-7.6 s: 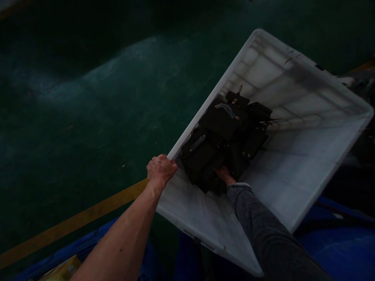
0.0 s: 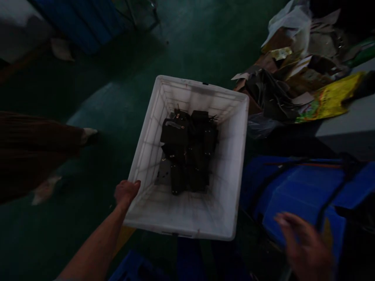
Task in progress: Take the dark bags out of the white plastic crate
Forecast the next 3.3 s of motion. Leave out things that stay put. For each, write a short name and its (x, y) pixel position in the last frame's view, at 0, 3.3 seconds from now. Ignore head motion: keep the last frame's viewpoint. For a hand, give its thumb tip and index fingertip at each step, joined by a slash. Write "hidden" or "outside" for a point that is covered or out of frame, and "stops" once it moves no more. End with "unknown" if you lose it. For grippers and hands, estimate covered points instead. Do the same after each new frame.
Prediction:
dark olive bags with metal clasp: (180, 176) (239, 202)
right hand: (275, 217)/(276, 211) (341, 269)/(305, 208)

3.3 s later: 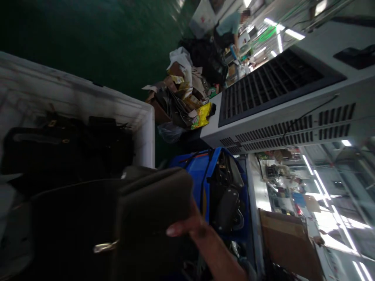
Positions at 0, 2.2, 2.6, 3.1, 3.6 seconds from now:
dark olive bag: hidden (67, 215) (86, 212) (91, 208) (64, 224)
right hand: (168, 239)/(162, 201) (115, 204)/(122, 191) (102, 199)/(106, 195) (104, 205)/(107, 205) (59, 209)/(62, 209)

